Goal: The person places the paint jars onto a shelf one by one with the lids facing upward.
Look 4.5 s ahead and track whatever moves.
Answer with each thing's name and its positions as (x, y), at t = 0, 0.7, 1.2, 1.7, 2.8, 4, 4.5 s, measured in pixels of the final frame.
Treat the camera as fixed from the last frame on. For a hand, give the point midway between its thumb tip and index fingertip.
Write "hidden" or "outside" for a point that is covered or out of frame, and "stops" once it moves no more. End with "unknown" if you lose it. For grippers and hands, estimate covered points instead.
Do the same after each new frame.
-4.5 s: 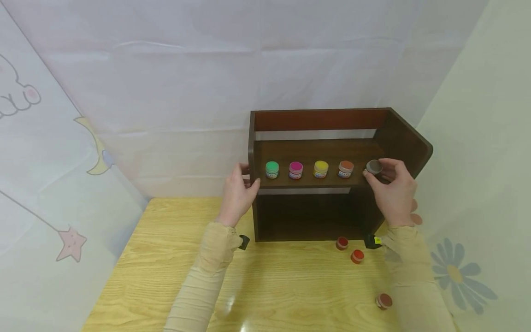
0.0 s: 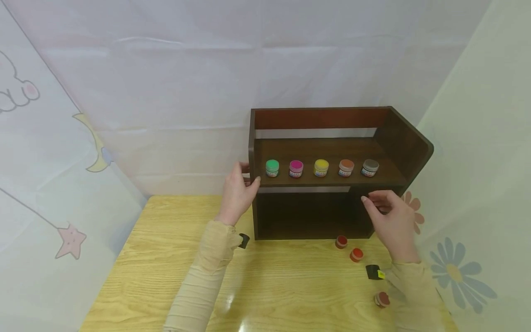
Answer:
paint jar with dark green lid: hidden (216, 271) (216, 271) (216, 271) (216, 269) (224, 261) (230, 251)
left hand: (260, 172) (253, 177) (228, 197) (223, 232) (225, 275) (230, 267) (236, 255)
right hand: (374, 198) (412, 183) (417, 177) stops

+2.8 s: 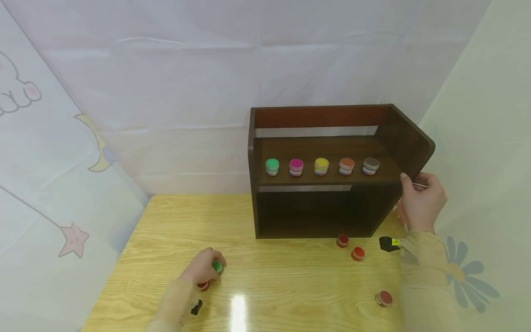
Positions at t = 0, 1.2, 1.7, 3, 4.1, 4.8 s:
paint jar with dark green lid: (217, 267) (224, 260) (230, 250) (263, 239) (271, 227) (278, 220)
left hand: (226, 274) (231, 266) (237, 254) (270, 241) (279, 228) (285, 221)

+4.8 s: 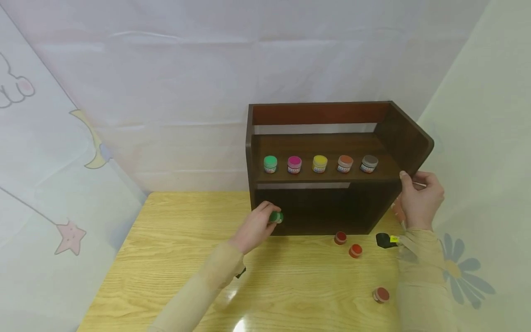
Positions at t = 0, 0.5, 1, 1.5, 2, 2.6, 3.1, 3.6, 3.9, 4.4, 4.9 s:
left hand: (283, 218) (284, 220) (280, 223) (280, 226) (279, 223) (280, 218) (281, 217) (266, 215) (244, 206) (215, 216) (213, 251)

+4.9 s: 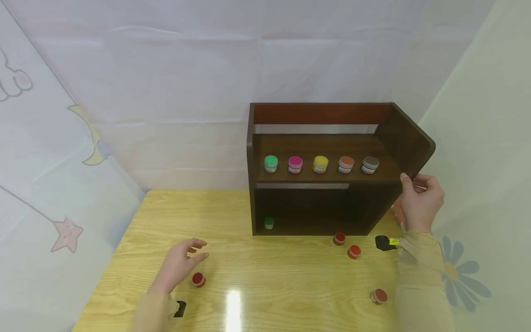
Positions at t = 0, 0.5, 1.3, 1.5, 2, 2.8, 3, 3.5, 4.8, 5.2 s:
paint jar with crimson lid: (198, 279) (198, 279) (200, 275) (200, 274) (208, 259) (219, 248) (224, 244) (238, 239) (284, 220) (285, 214)
left hand: (212, 250) (211, 274) (209, 283) (210, 280) (220, 263) (232, 250) (233, 247) (250, 242) (294, 224) (294, 216)

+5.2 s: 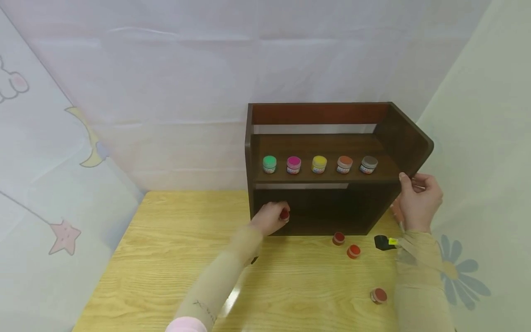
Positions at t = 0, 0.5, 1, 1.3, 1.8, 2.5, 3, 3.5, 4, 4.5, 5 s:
left hand: (294, 216) (295, 218) (293, 223) (291, 225) (293, 222) (295, 203) (291, 206) (264, 201) (251, 179) (257, 169) (257, 170)

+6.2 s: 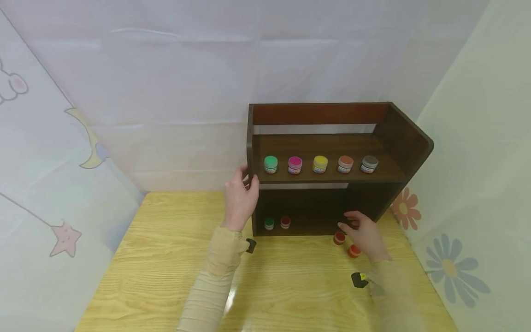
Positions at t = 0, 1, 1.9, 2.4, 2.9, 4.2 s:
paint jar with dark red lid: (339, 237) (339, 235) (336, 228) (327, 224) (323, 221) (310, 212)
right hand: (348, 220) (342, 237) (336, 227) (329, 224) (324, 222) (311, 213)

